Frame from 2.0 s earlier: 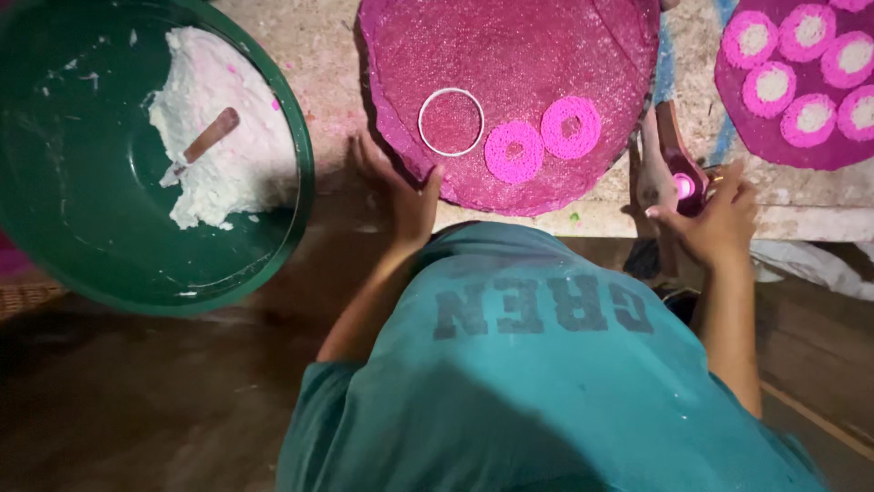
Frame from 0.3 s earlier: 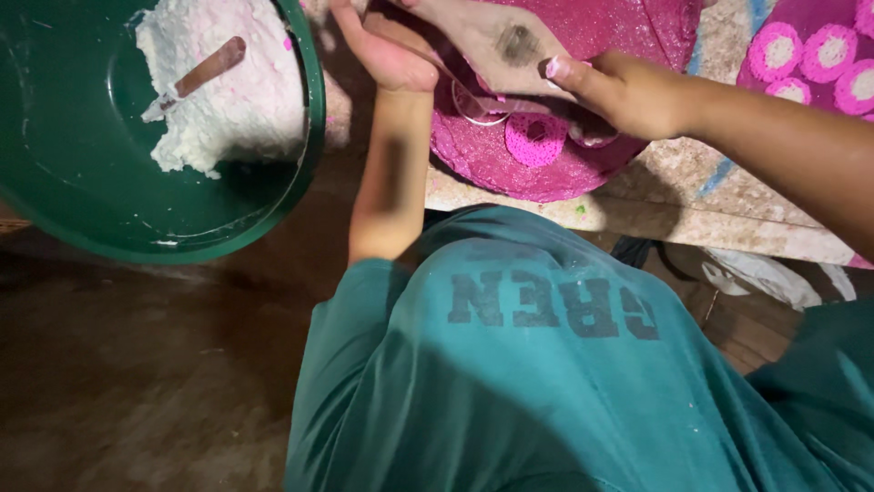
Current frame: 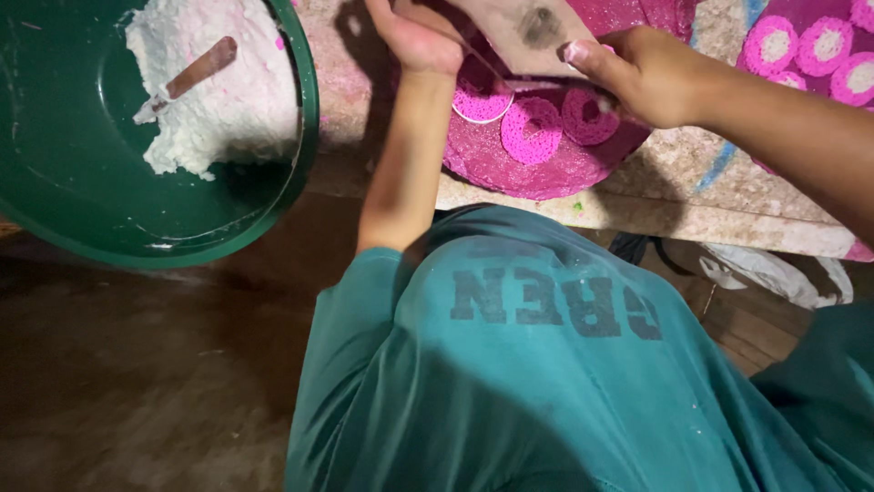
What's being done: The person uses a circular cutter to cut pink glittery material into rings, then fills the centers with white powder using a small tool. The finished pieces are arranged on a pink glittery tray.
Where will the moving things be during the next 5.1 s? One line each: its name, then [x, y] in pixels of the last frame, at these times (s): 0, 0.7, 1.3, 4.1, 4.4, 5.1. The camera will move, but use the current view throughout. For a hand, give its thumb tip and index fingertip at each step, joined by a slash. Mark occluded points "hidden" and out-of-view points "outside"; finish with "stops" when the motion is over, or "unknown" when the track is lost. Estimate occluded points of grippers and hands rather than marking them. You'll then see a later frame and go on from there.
wooden dough press with brass barrel: [526, 33] [546, 36] [761, 23] [472, 18] outside outside
white circular cutter ring: [482, 94] [482, 94] [492, 77] [446, 58] [446, 58] [459, 68]
right hand: [572, 55]/[599, 97] [604, 50]/[616, 90] [837, 108]/[725, 97] [512, 9]/[535, 37] outside/[558, 12] outside/[620, 42]

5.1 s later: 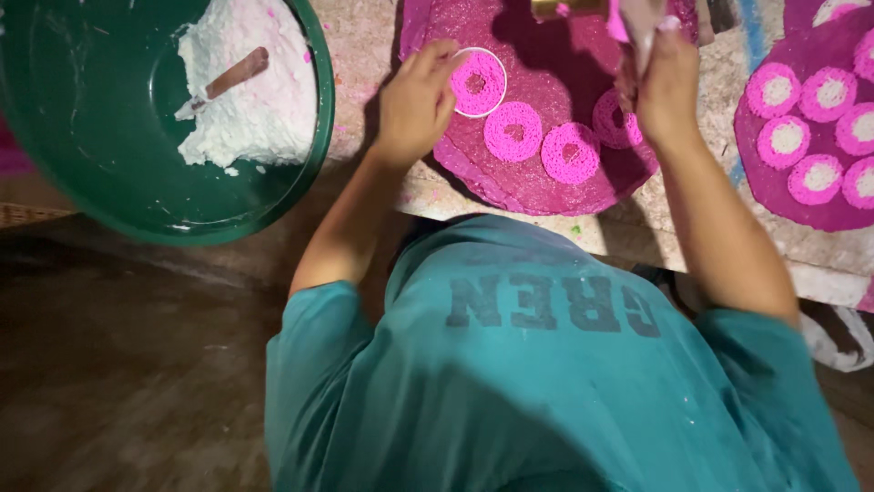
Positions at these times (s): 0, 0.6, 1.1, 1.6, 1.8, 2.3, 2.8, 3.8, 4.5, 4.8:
wooden dough press with brass barrel: [625, 16] [721, 75] [787, 136] [657, 177] [700, 223] [437, 161] [206, 29] [148, 17] outside outside
white circular cutter ring: [474, 82] [474, 87] [478, 92] outside stops
left hand: [446, 89]/[460, 48] [448, 136]/[470, 115] [494, 138]/[495, 34] [661, 188]/[666, 175] [667, 211]/[668, 196] [454, 186]/[460, 176] [237, 84]/[248, 64] [184, 69]/[188, 38] [110, 0]/outside outside
right hand: [672, 27]/[628, 65] [749, 130]/[691, 131] [778, 190]/[716, 188] [760, 233]/[775, 188] [788, 230]/[785, 178] [656, 163]/[642, 138] outside outside outside outside

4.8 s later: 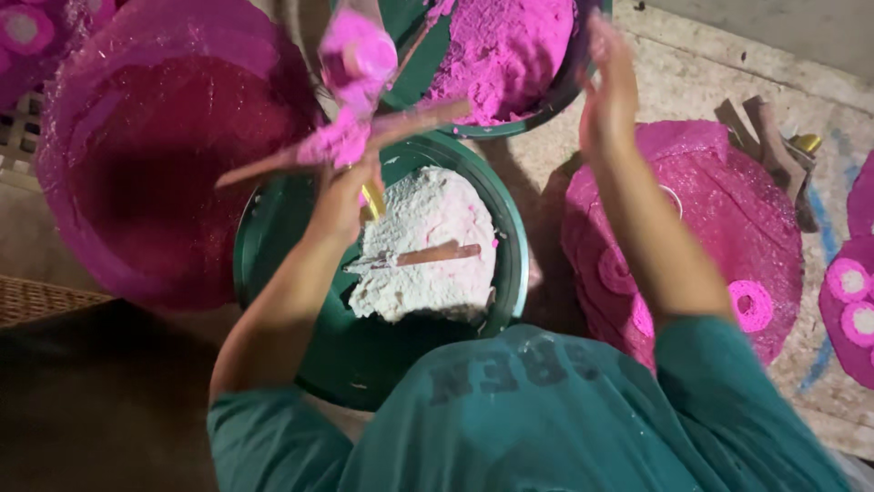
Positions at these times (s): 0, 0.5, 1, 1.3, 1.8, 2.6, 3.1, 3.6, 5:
wooden dough press with brass barrel: [341, 141] [369, 19] outside outside outside [327, 17] [385, 8] [452, 136] [414, 80]
pink-coated wooden spatula: [415, 45] [415, 45] [415, 45] [415, 45] [448, 58] [504, 81] [564, 78] [508, 134] [476, 138]
left hand: [373, 160]/[374, 152] [395, 31]/[391, 36] outside/[385, 4] outside/[387, 1] unknown
right hand: [599, 53]/[593, 28] [508, 31]/outside outside [454, 32]/outside [460, 37]/[458, 32] [504, 84]/[489, 77] [597, 89]/[561, 72] [537, 142]/[495, 127] [496, 162]/[485, 132]

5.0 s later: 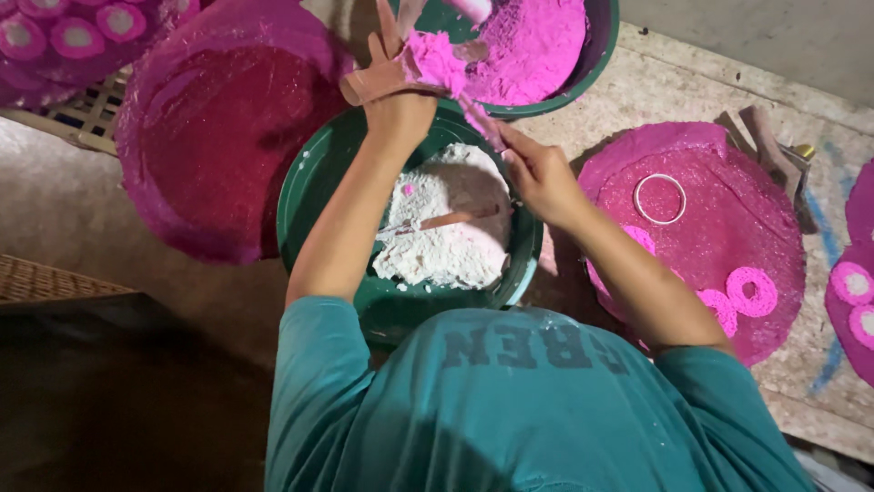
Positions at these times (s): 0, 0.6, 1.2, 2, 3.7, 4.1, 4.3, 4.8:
wooden dough press with brass barrel: [429, 66] [436, 139] [394, 115] [375, 82] [388, 170] [376, 154] [487, 171] [621, 208]
pink-coated wooden spatula: [489, 130] [488, 144] [508, 125] [450, 145] [454, 167] [531, 25] [505, 38] hidden
left hand: [434, 72]/[416, 21] [456, 146]/[450, 108] [413, 124]/[400, 82] [393, 89]/[370, 42] [403, 179]/[393, 152] [403, 186]/[409, 175] [482, 218]/[503, 192] [620, 229]/[624, 191]
right hand: [509, 153]/[499, 121] [526, 164]/[512, 148] [547, 156]/[533, 129] [485, 165]/[465, 129] [521, 182]/[482, 155] [538, 22]/[541, 16] [649, 73]/[573, 15] [802, 261]/[862, 195]

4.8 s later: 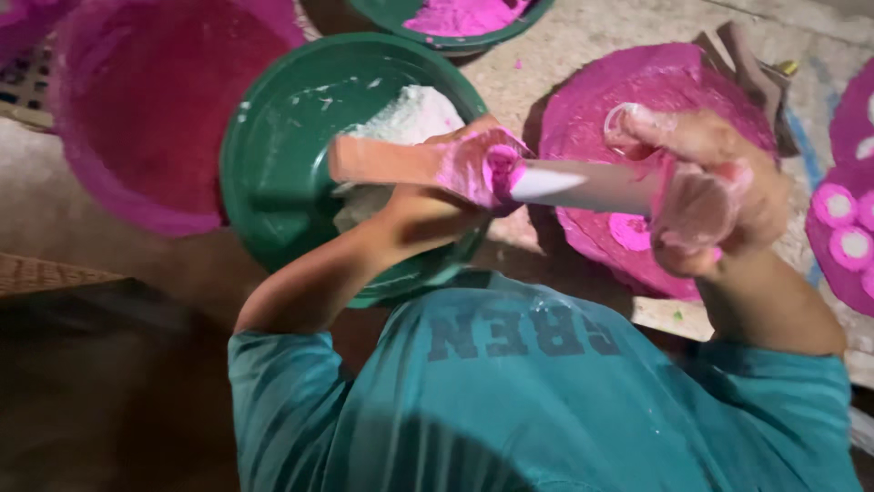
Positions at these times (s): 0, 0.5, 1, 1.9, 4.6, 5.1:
wooden dough press with brass barrel: [512, 175] [690, 198] [825, 165] outside [727, 140] [803, 135]
white circular cutter ring: [627, 127] [627, 127] [661, 104] [648, 160] [627, 176] [648, 172]
left hand: [523, 194]/[522, 154] [691, 234]/[696, 183] [660, 141]/[662, 101] [625, 217]/[649, 185] [608, 88]/[640, 119] [630, 186]/[641, 115]
right hand: [687, 216]/[729, 142] [787, 233]/[798, 184] outside/[826, 184] outside [801, 167]/[768, 191] [865, 179]/[784, 180]

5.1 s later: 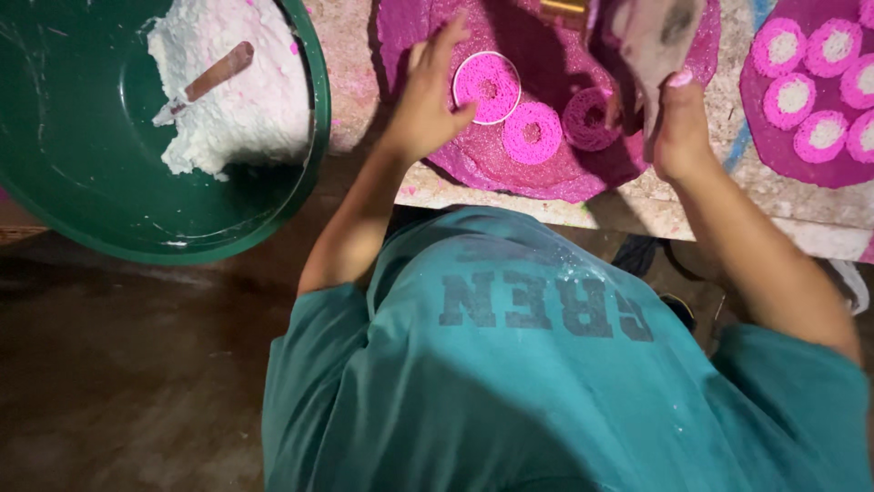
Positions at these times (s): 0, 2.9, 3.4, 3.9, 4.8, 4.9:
wooden dough press with brass barrel: [635, 30] outside outside [722, 28] [485, 261] [453, 274]
white circular cutter ring: [486, 87] [446, 2] [470, 2] [503, 3] [506, 26] [506, 26]
right hand: [688, 82]/[626, 88] outside/[568, 6] outside [722, 92]/[666, 92] [589, 270]/[550, 191] [535, 258]/[523, 202]

